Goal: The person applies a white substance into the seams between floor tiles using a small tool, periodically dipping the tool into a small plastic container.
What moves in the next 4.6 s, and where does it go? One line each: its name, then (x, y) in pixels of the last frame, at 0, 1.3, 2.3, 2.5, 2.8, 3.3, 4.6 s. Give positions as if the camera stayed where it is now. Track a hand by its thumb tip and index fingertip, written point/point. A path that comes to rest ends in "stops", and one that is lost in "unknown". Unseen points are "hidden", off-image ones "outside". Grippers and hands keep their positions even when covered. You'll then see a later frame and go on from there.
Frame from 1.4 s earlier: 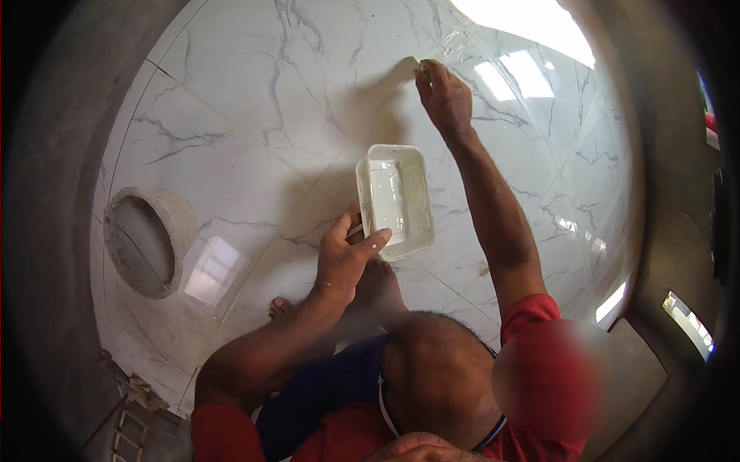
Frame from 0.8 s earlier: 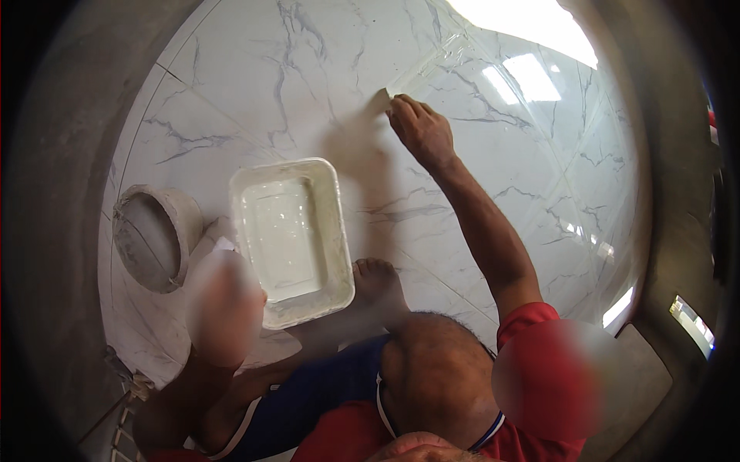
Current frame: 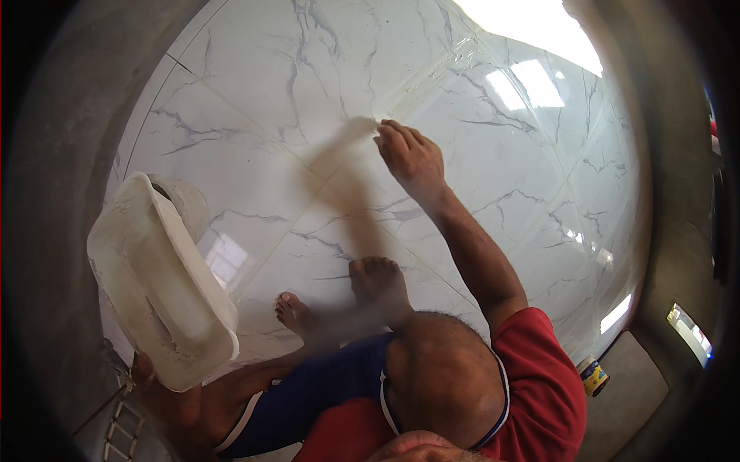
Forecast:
white rectangular plastic container: (160, 283) (133, 298) (132, 294) (131, 283) stops
small putty knife: (382, 125) (344, 157) (402, 105) (479, 46) (480, 42) (440, 75) (370, 124)
left hand: (133, 354)/(144, 318) (132, 373)/(133, 358) (126, 363)/(130, 344) (159, 349)/(134, 335) (157, 349)/(133, 334) (127, 356)/(125, 338) (160, 353)/(131, 338)
right hand: (381, 141)/(386, 130) (343, 184)/(341, 170) (409, 120)/(412, 110) (479, 51)/(486, 43) (473, 43)/(479, 36) (443, 79)/(448, 70) (372, 136)/(376, 129)

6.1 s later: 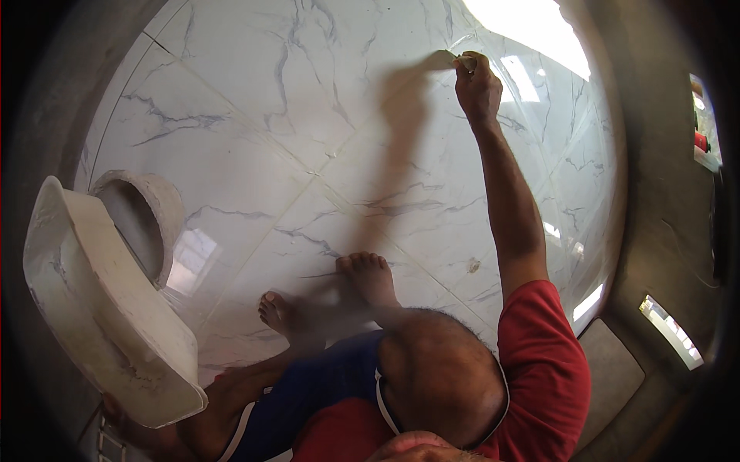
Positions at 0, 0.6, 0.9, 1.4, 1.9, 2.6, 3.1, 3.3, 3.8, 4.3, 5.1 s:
white rectangular plastic container: (110, 306) (108, 319) (109, 322) (109, 319) (112, 320) (98, 369) (89, 423) (91, 436) (147, 356) (235, 318) (259, 312)
small putty knife: (461, 60) (365, 138) (324, 172) (317, 187) (306, 193) (335, 186) (353, 172) (352, 184) (363, 165) (448, 106) (433, 101)
left hand: (115, 390)/(118, 372) (149, 400)/(119, 389) (145, 409)/(117, 394) (137, 420)/(117, 401) (135, 418)/(116, 399) (139, 435)/(110, 425) unknown
right hand: (456, 62)/(466, 56) (366, 147)/(372, 140) (330, 190)/(331, 184) (326, 198)/(329, 189) (312, 210)/(309, 202) (340, 192)/(335, 177) (352, 173)/(356, 158) (358, 180)/(362, 166) (357, 165)/(363, 148) (444, 107)/(455, 100) (430, 102)/(439, 96)

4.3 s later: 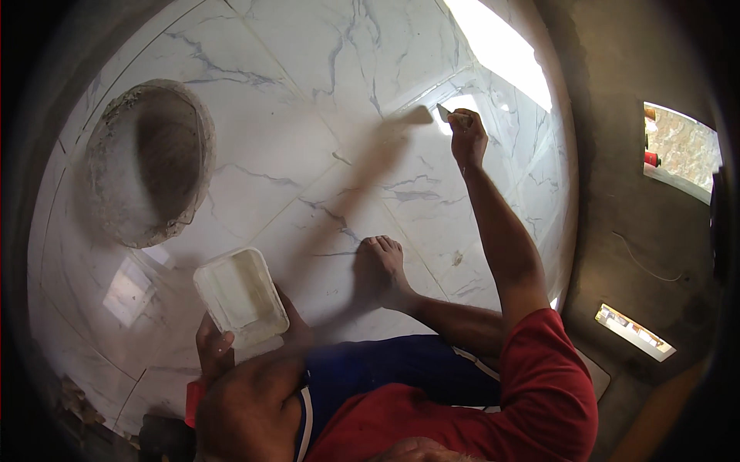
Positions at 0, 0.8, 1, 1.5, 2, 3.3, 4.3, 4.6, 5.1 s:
white rectangular plastic container: (240, 297) (269, 290) (272, 290) (271, 300) (275, 297) (260, 300) (239, 312) (238, 310) (232, 321)
small putty knife: (452, 117) (441, 111) (393, 147) (365, 169) (340, 170) (309, 192) (274, 229) (309, 212) (256, 242)
left hand: (225, 336)/(223, 299) (251, 320)/(245, 283) (251, 323)/(246, 284) (252, 332)/(248, 292) (255, 331)/(250, 290) (248, 334)/(241, 299) (228, 344)/(225, 315) (226, 344)/(224, 314) (224, 355)/(219, 327)
right hand: (449, 117)/(458, 113) (439, 112)/(446, 108) (387, 152)/(394, 144) (360, 174)/(366, 164) (342, 178)/(344, 166) (313, 204)/(313, 193) (284, 249)/(276, 243) (317, 228)/(315, 220) (258, 264)/(251, 256)

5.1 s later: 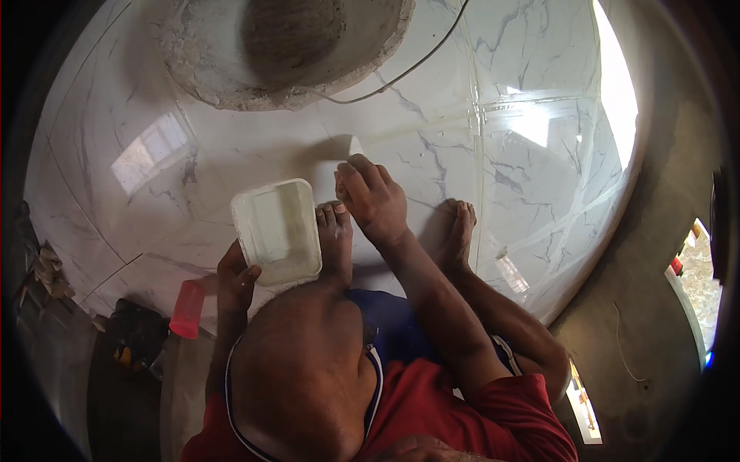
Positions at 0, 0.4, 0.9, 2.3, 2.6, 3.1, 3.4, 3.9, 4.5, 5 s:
white rectangular plastic container: (277, 232) (272, 236) (258, 238) (230, 248) (233, 246) (239, 241) (238, 242) (239, 239) (223, 254) (220, 266)
small putty knife: (354, 156) (385, 140) (358, 164) (353, 181) (454, 146) (452, 135) (320, 173) (459, 159) (298, 186) (288, 193)
left hand: (257, 270)/(256, 233) (252, 274)/(252, 239) (245, 280)/(240, 244) (224, 294)/(223, 265) (226, 292)/(226, 261) (229, 286)/(227, 252) (227, 286)/(228, 253) (229, 284)/(227, 250) (220, 301)/(217, 268) (223, 310)/(217, 279)
right hand: (344, 181)/(344, 169) (382, 160)/(382, 146) (360, 192)/(359, 178) (349, 189)/(355, 175) (449, 150)/(461, 143) (445, 144)/(452, 132) (319, 202)/(313, 188) (458, 164)/(469, 156) (292, 198)/(291, 190) (295, 204)/(286, 195)

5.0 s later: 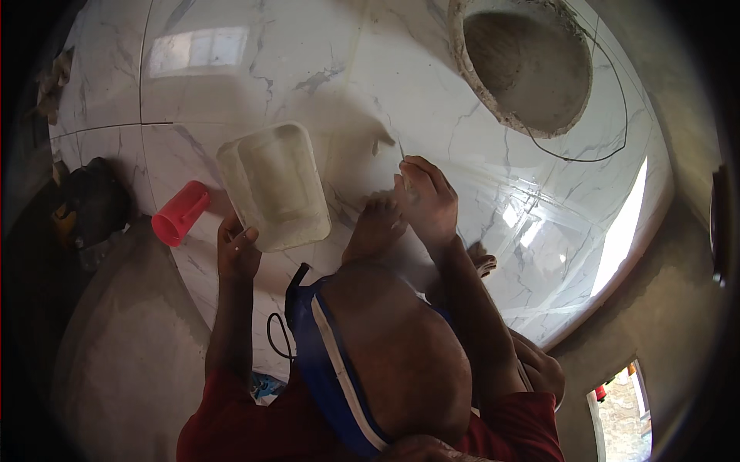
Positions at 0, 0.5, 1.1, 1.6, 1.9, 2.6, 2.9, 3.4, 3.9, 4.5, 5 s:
white rectangular plastic container: (274, 187) (274, 189) (282, 190) (258, 204) (250, 204) (262, 213) (273, 222) (283, 218) (282, 218) (278, 212) (279, 203)
small putty knife: (405, 165) (374, 158) (420, 165) (314, 168) (385, 136) (375, 144) (367, 144) (364, 159) (338, 146) (334, 111) (425, 155)
left hand: (251, 233)/(257, 198) (252, 234)/(257, 198) (258, 234)/(266, 202) (240, 247)/(246, 213) (231, 248)/(238, 214) (249, 255)/(254, 222) (261, 263)/(264, 231) (270, 261)/(273, 228) (268, 259)/(272, 227) (264, 254)/(269, 221) (265, 244)/(269, 213)
right hand: (400, 178)/(406, 166) (368, 194)/(363, 174) (409, 179)/(415, 168) (322, 174)/(323, 162) (380, 145)/(384, 130) (377, 154)/(375, 134) (369, 150)/(373, 138) (375, 161)/(362, 152) (350, 145)/(336, 142) (358, 125)/(337, 116) (438, 168)/(429, 149)

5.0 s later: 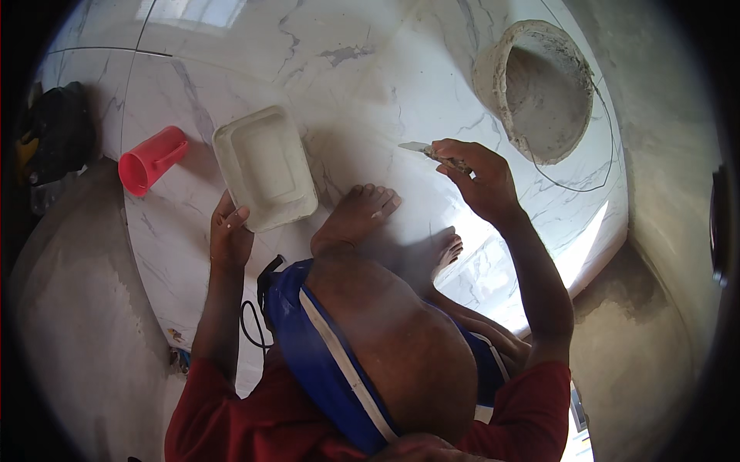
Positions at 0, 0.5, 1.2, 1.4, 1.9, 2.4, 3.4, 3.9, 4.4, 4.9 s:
white rectangular plastic container: (265, 169) (264, 176) (324, 106) (349, 95) (390, 45) outside outside outside stops
small putty knife: (435, 154) (404, 134) (493, 89) (508, 87) (567, 16) outside outside outside outside outside
left hand: (243, 211)/(248, 178) (243, 216)/(248, 183) (292, 152)/(291, 114) (315, 140)/(308, 98) (358, 78)/(346, 47) outside outside outside stops
right hand: (443, 168)/(441, 149) (410, 160)/(412, 145) (518, 126)/(529, 84) (521, 128)/(525, 89) (594, 45)/(574, 19) outside outside outside outside outside

